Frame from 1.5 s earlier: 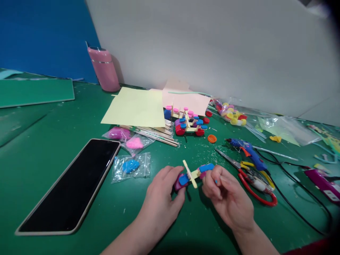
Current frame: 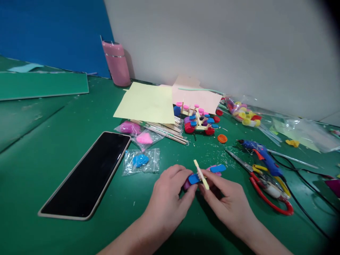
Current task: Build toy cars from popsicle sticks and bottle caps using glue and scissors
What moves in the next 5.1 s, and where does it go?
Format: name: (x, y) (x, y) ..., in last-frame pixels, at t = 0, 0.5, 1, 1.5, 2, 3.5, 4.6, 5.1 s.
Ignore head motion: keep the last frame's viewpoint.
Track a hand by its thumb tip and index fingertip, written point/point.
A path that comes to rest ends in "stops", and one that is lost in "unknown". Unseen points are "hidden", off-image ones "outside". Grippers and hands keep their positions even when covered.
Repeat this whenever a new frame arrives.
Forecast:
popsicle-stick toy vehicle with pink-purple cap wheels and blue clay: (204, 176) (204, 176) (204, 176) (204, 175) (205, 176) (206, 177) (203, 169) (208, 172)
left hand: (193, 185)/(199, 179) (194, 185)/(199, 176) (197, 188)/(200, 175) (194, 183)/(199, 178) (196, 181)/(201, 178) (199, 194)/(197, 175) (191, 182)/(195, 173) (197, 188)/(200, 182)
right hand: (204, 189)/(196, 173) (203, 187)/(194, 173) (204, 186)/(195, 173) (204, 186)/(196, 174) (207, 187)/(196, 173) (211, 186)/(209, 184) (208, 185)/(206, 174) (208, 183)/(208, 178)

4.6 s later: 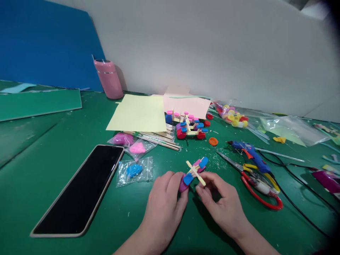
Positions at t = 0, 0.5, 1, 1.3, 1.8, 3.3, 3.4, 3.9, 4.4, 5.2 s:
popsicle-stick toy vehicle with pink-purple cap wheels and blue clay: (194, 174) (199, 176) (199, 176) (199, 176) (197, 177) (195, 183) stops
left hand: (183, 187)/(187, 178) (189, 193)/(192, 187) (191, 193)/(192, 190) (190, 194)/(191, 190) (185, 187)/(189, 179) (186, 186)/(190, 183) (186, 187)/(190, 184) (187, 190)/(190, 182) (188, 188)/(190, 178) (187, 188)/(190, 183)
right hand: (198, 189)/(197, 179) (199, 187)/(198, 181) (198, 184)/(197, 184) (198, 185)/(197, 186) (204, 190)/(202, 177) (194, 184)/(194, 187) (194, 184)/(193, 186) (194, 184)/(194, 186) (195, 184)/(193, 185) (198, 185)/(189, 170)

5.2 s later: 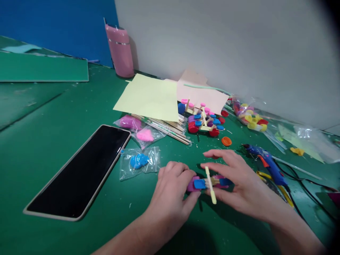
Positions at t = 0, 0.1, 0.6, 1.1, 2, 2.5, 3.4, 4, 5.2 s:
popsicle-stick toy vehicle with pink-purple cap wheels and blue clay: (209, 183) (210, 183) (212, 195) (213, 198) (213, 197) (212, 197) (212, 194) (212, 193) (212, 189)
left hand: (197, 188)/(200, 183) (198, 189)/(201, 183) (204, 197)/(208, 191) (206, 200)/(210, 194) (205, 201)/(208, 194) (205, 201)/(208, 194) (205, 201)/(208, 192) (205, 199)/(205, 192) (203, 195)/(205, 184)
right hand: (211, 188)/(202, 170) (216, 188)/(206, 163) (226, 196)/(214, 196) (222, 193)/(215, 200) (227, 202)/(225, 208) (226, 201)/(217, 200) (227, 201)/(217, 196) (219, 198)/(216, 203) (232, 179)/(219, 163)

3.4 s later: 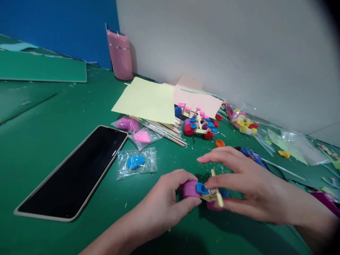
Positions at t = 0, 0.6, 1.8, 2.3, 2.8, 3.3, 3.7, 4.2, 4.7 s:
popsicle-stick toy vehicle with pink-purple cap wheels and blue clay: (206, 193) (205, 192) (205, 188) (201, 179) (197, 175) (196, 174) stops
left hand: (199, 199)/(201, 191) (199, 198)/(199, 191) (197, 194)/(199, 184) (194, 185)/(195, 176) (190, 182)/(191, 173) (189, 182)/(191, 171) (189, 179)/(187, 172) (191, 178)/(189, 175) (190, 179)/(188, 175)
right hand: (219, 198)/(210, 194) (211, 196)/(209, 201) (224, 178)/(213, 163) (207, 185)/(204, 168) (203, 174)/(197, 164) (200, 182)/(200, 160) (220, 185)/(219, 184) (202, 188)/(195, 169) (205, 192)/(199, 172)

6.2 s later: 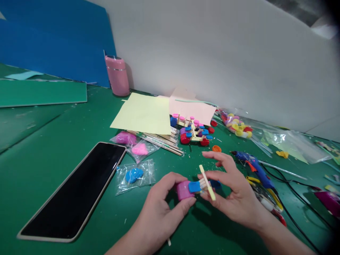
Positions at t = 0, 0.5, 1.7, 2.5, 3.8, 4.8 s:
right hand: (203, 191)/(199, 182) (203, 189)/(199, 181) (208, 197)/(203, 172) (205, 196)/(204, 200) (218, 186)/(206, 160) (221, 215)/(220, 234)

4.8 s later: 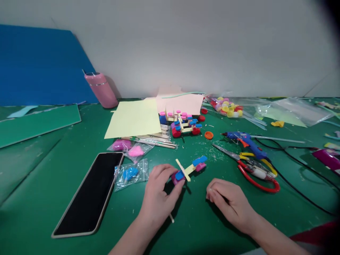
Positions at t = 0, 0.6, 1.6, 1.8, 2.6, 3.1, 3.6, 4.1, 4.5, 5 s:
popsicle-stick toy vehicle with pink-purple cap wheels and blue clay: (189, 171) (191, 170) (191, 172) (192, 172) (193, 172) (191, 164) (195, 136) (191, 139) (188, 138) (187, 135)
left hand: (181, 180)/(182, 173) (181, 180)/(181, 173) (181, 181)/(181, 174) (179, 182)/(178, 167) (173, 193)/(169, 178) (173, 183)/(168, 166) (173, 151)/(175, 141) (170, 154)/(173, 151) (171, 155)/(173, 151) (174, 155)/(175, 147)
right hand: (211, 191)/(213, 206) (208, 193)/(211, 208) (214, 183)/(209, 181) (219, 179)/(212, 178) (209, 177)/(203, 152) (202, 167)/(198, 159) (204, 142)/(203, 136) (201, 144)/(199, 137) (198, 142)/(195, 133) (204, 148)/(199, 144)

